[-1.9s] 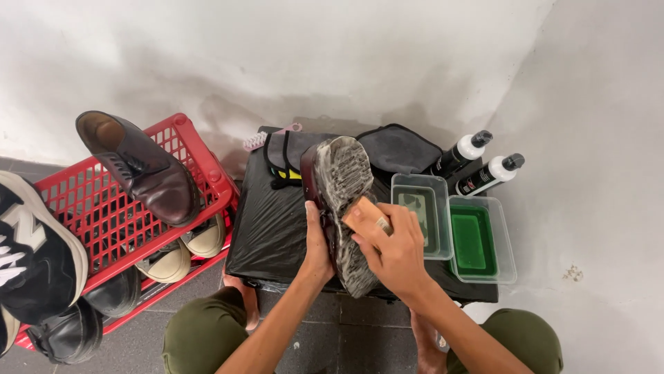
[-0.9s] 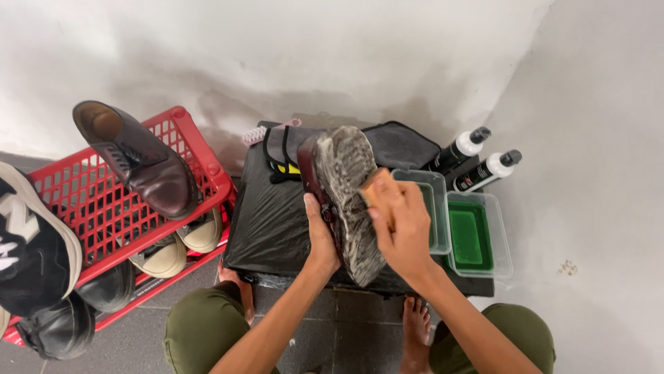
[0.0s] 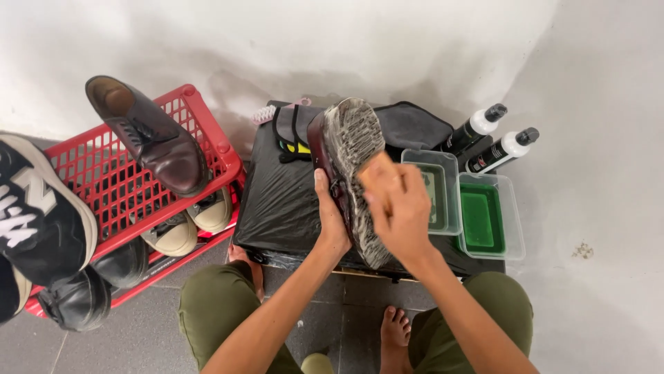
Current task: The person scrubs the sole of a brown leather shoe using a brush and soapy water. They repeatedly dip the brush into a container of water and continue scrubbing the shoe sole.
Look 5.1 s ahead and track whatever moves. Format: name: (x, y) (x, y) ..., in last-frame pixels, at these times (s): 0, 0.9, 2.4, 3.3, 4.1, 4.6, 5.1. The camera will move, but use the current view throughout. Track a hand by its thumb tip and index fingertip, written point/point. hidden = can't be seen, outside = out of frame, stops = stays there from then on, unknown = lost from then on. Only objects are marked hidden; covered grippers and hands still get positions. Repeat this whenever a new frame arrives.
brown leather shoe with soapy sole: (352, 180) (362, 179) (347, 170) (334, 167) (321, 168) (317, 164) (301, 162)
wooden scrub brush: (382, 182) (399, 168) (368, 219) (392, 210) (362, 253) (388, 214) (364, 246)
left hand: (319, 148)/(334, 153) (336, 146)/(351, 150) (306, 136)/(334, 145) (301, 143)/(323, 144) (279, 147)/(308, 143) (283, 145)/(310, 142) (277, 142)/(307, 140)
right hand: (370, 188)/(373, 172) (389, 170)/(393, 151) (352, 228)/(359, 222) (382, 210)/(391, 212) (348, 266)/(351, 260) (379, 219)/(383, 210) (351, 256)/(350, 249)

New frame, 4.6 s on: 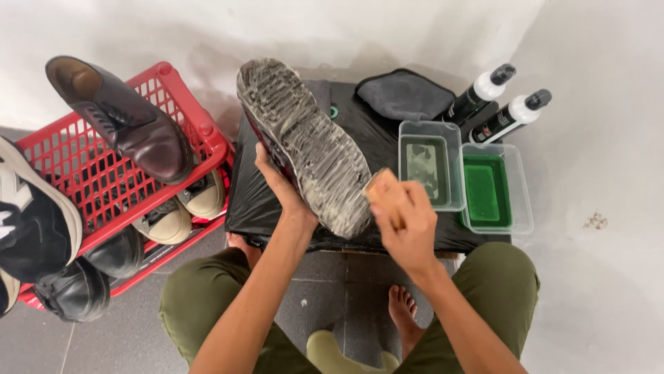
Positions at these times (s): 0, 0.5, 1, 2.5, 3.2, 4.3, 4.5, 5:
brown leather shoe with soapy sole: (303, 148) (284, 147) (276, 147) (322, 148) (314, 149) (301, 155) (310, 154) (321, 149)
wooden scrub brush: (385, 198) (361, 235) (377, 207) (382, 216) (391, 200) (431, 199) (425, 203) (415, 210)
left hand: (261, 129)/(296, 123) (252, 126)/(291, 121) (257, 124)/(294, 123) (274, 147)/(294, 128) (266, 141)/(302, 126) (272, 145)/(290, 125) (279, 144)/(298, 124) (264, 160)/(295, 131)
right hand: (375, 205)/(380, 195) (346, 246)/(345, 238) (368, 216)/(369, 205) (368, 226)/(366, 219) (380, 206)/(381, 191) (441, 204)/(450, 170) (433, 209)/(439, 173) (408, 221)/(411, 183)

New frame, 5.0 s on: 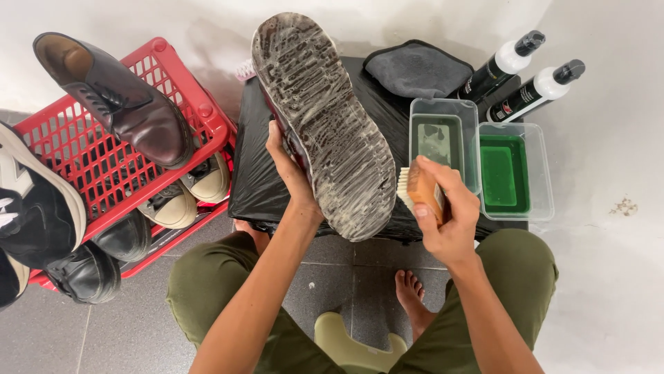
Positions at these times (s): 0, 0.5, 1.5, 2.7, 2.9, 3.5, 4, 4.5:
brown leather shoe with soapy sole: (323, 127) (329, 122) (344, 127) (370, 142) (370, 144) (370, 146) (388, 146) (395, 149)
wooden scrub brush: (422, 192) (409, 211) (410, 180) (391, 196) (425, 156) (407, 171) (426, 171) (471, 138)
left hand: (262, 139)/(294, 107) (274, 122)/(287, 105) (295, 114)/(323, 100) (329, 136)/(341, 130) (339, 123)/(355, 116) (339, 145)/(337, 109) (347, 146)/(354, 104) (369, 161)/(361, 119)
right hand: (415, 203)/(419, 162) (391, 230)/(388, 185) (403, 190)/(417, 156) (380, 203)/(397, 174) (419, 159)/(430, 141) (400, 180)/(402, 156) (425, 180)/(435, 147) (474, 156)/(501, 108)

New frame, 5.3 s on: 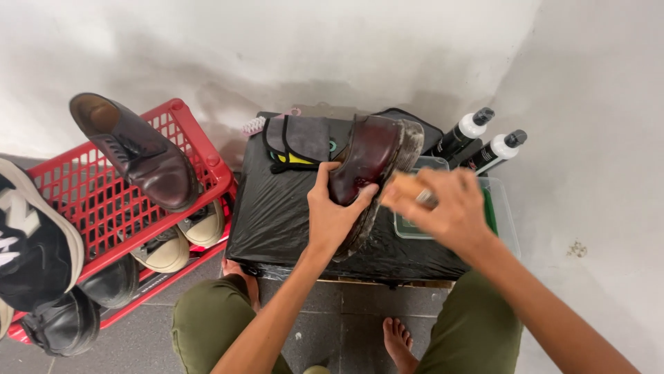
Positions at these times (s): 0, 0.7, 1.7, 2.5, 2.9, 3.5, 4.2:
brown leather shoe with soapy sole: (373, 175) (370, 178) (363, 186) (371, 211) (364, 209) (380, 220) (376, 226)
wooden scrub brush: (410, 192) (431, 156) (469, 147) (418, 186) (441, 181) (408, 206) (417, 164)
left hand: (379, 189)/(345, 165) (368, 184)/(346, 168) (345, 191)/(340, 171) (351, 180)/(357, 182) (347, 178)/(401, 195) (369, 198)/(391, 208) (381, 214)/(369, 197)
right hand: (397, 198)/(399, 195) (411, 172)/(418, 162) (479, 165)/(483, 137) (428, 180)/(427, 162) (462, 178)/(459, 146) (378, 219)/(393, 223) (375, 226)/(372, 207)

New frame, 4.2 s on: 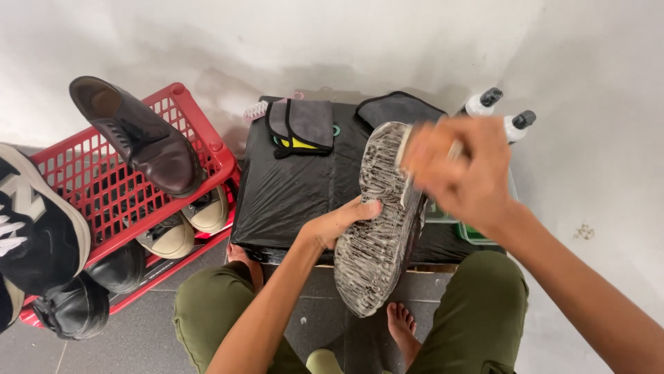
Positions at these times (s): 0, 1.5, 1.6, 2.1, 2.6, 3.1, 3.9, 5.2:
brown leather shoe with soapy sole: (382, 216) (379, 187) (384, 183) (366, 174) (340, 165) (345, 176) (348, 150) (316, 168)
wooden scrub brush: (427, 152) (437, 164) (444, 167) (437, 186) (408, 216) (440, 163) (399, 178) (416, 188)
left hand: (388, 204)/(374, 186) (378, 147)/(361, 161) (391, 140)/(361, 144) (390, 190)/(370, 198) (354, 183)/(341, 200) (341, 147)/(328, 192) (327, 159)/(311, 118) (281, 172)/(315, 156)
right hand: (383, 216)/(381, 197) (447, 178)/(450, 146) (461, 178)/(459, 145) (422, 207)/(421, 179) (383, 242)/(387, 227) (457, 153)/(447, 121) (410, 153)/(394, 136) (422, 195)/(423, 159)

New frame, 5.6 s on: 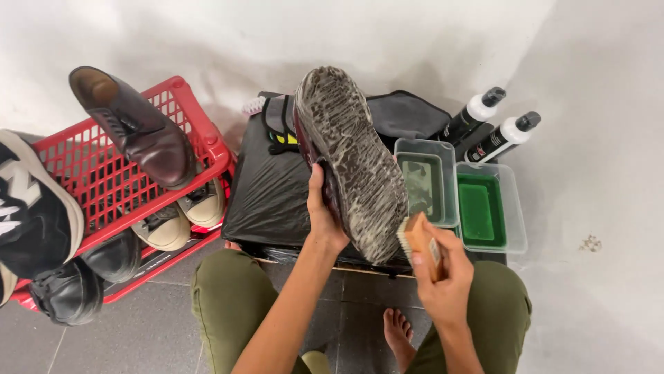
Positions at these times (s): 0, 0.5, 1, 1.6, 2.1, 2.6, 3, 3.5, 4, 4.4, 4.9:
brown leather shoe with soapy sole: (349, 164) (337, 165) (323, 167) (328, 170) (328, 168) (327, 164) (328, 170) (333, 170) (335, 170) (338, 166) (342, 168)
wooden scrub brush: (421, 245) (391, 273) (383, 269) (410, 243) (401, 238) (374, 263) (400, 235) (377, 260) (393, 240) (377, 266) (408, 225)
left hand: (317, 169)/(353, 154) (304, 169)/(342, 149) (290, 174)/(327, 152) (299, 154)/(331, 153) (297, 153)/(334, 146) (300, 150)/(337, 148) (302, 154)/(338, 155) (305, 153)/(344, 155) (308, 150)/(346, 155) (307, 147)/(345, 155) (315, 147)/(351, 158)
right hand: (417, 252)/(425, 227) (376, 278)/(389, 264) (367, 278)/(382, 262) (400, 245)/(407, 242) (393, 242)/(400, 248) (362, 272)/(367, 265) (393, 239)/(396, 224) (364, 268)/(367, 259) (383, 244)/(389, 232) (363, 274)/(367, 259) (400, 233)/(404, 233)

